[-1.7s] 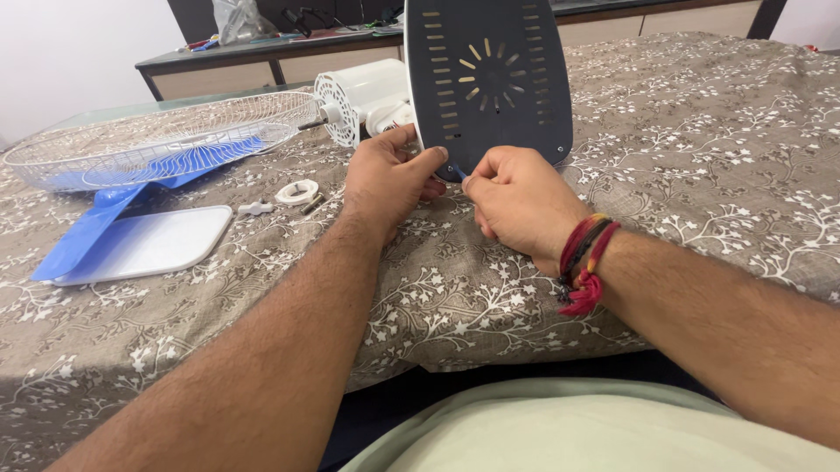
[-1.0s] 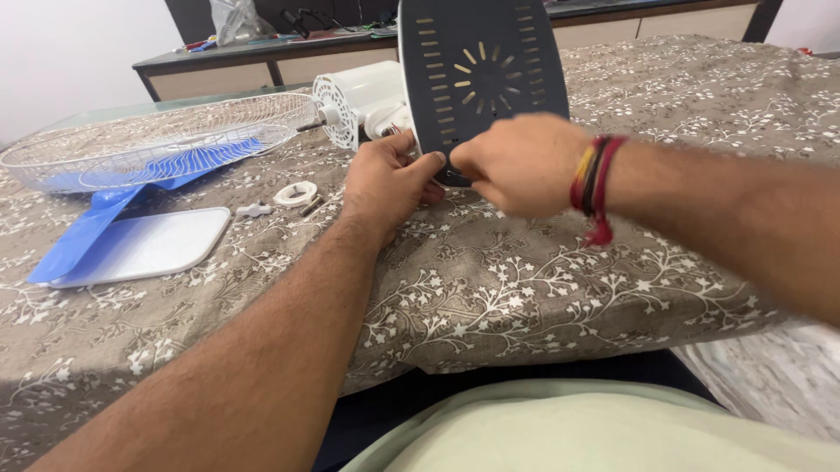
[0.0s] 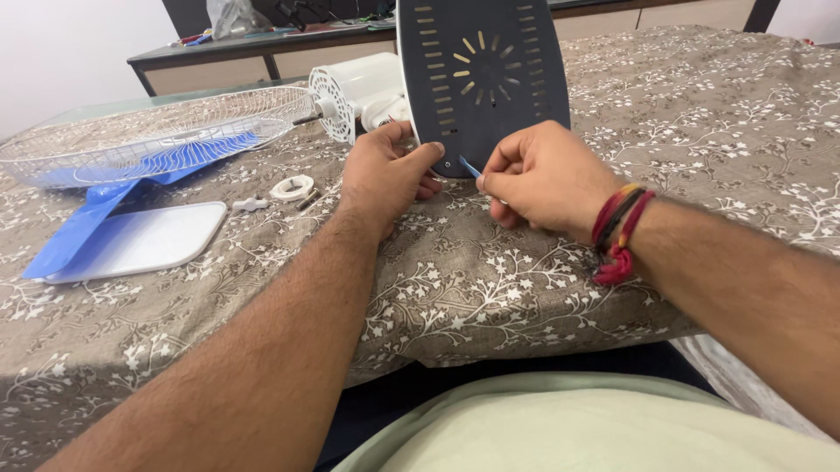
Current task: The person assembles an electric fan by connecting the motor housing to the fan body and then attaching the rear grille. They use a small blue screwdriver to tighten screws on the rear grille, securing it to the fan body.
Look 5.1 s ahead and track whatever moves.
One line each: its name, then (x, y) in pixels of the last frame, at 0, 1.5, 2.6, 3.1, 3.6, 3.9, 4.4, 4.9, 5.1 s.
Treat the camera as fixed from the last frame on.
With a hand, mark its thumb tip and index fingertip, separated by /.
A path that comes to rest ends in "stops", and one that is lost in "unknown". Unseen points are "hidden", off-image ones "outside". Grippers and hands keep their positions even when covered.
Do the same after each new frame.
small blue screwdriver: (475, 172) (474, 152) (459, 170) (477, 153) (478, 171) (467, 177) (464, 169) (473, 146) (477, 136)
left hand: (439, 148)/(435, 140) (442, 151)/(431, 130) (449, 158)/(440, 143) (446, 155)/(441, 137) (445, 158)/(436, 138) (445, 156)/(434, 138) (451, 160)/(447, 138) (461, 167)/(455, 159) (460, 157)/(445, 164)
right hand: (481, 181)/(483, 192) (492, 155)/(484, 165) (467, 183)/(472, 197) (500, 154)/(500, 153) (485, 173)/(484, 189) (474, 184)/(475, 195) (484, 169)/(488, 180) (484, 149)/(476, 148) (462, 144)/(482, 142)

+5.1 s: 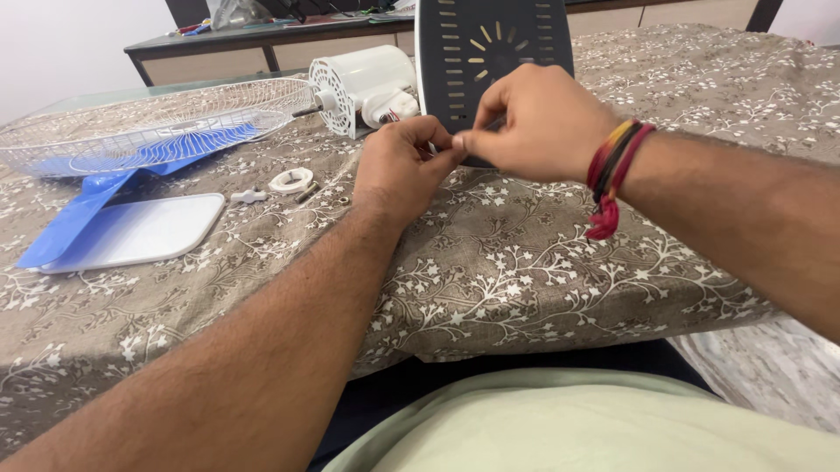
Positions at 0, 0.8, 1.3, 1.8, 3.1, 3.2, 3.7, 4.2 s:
small blue screwdriver: (482, 130) (497, 92) (484, 155) hidden (468, 141) (467, 143) (465, 152) hidden
left hand: (464, 151)/(448, 158) (467, 174)/(456, 152) (467, 173)/(455, 152) (469, 174)/(462, 146) (471, 176)/(463, 136) (469, 175)/(463, 139) (465, 191)/(458, 146) (471, 158)/(458, 150)
right hand: (467, 138)/(487, 137) (488, 123)/(479, 130) (507, 156)/(512, 171) (492, 148)/(498, 155) (486, 118)/(480, 126) (481, 120)/(475, 129) (481, 129)/(478, 136) (472, 147)/(464, 149)

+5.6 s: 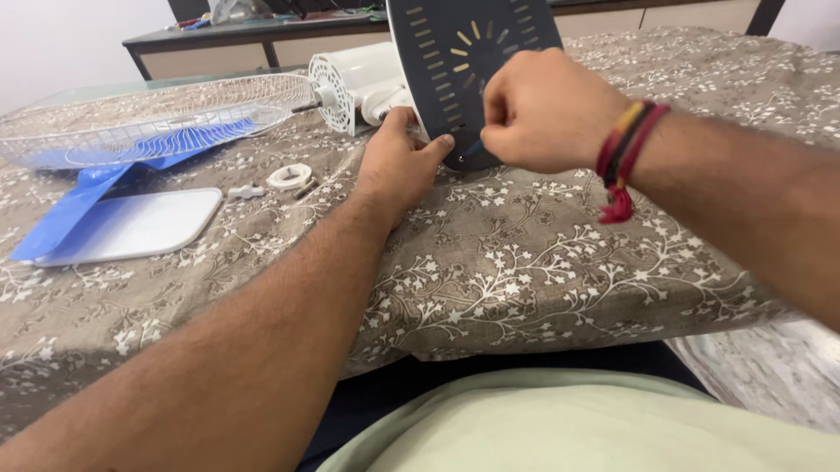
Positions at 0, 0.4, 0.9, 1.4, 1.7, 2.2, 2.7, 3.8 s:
small blue screwdriver: (472, 144) (466, 155) (465, 152) (465, 150) (477, 162) (498, 185) hidden (517, 190)
right hand: (498, 132)/(504, 134) (474, 156)/(483, 168) (481, 142)/(486, 146) (482, 137)/(490, 152) (472, 146)/(463, 148) (505, 179)/(497, 177) (456, 162)/(462, 148) (501, 178)/(503, 173)

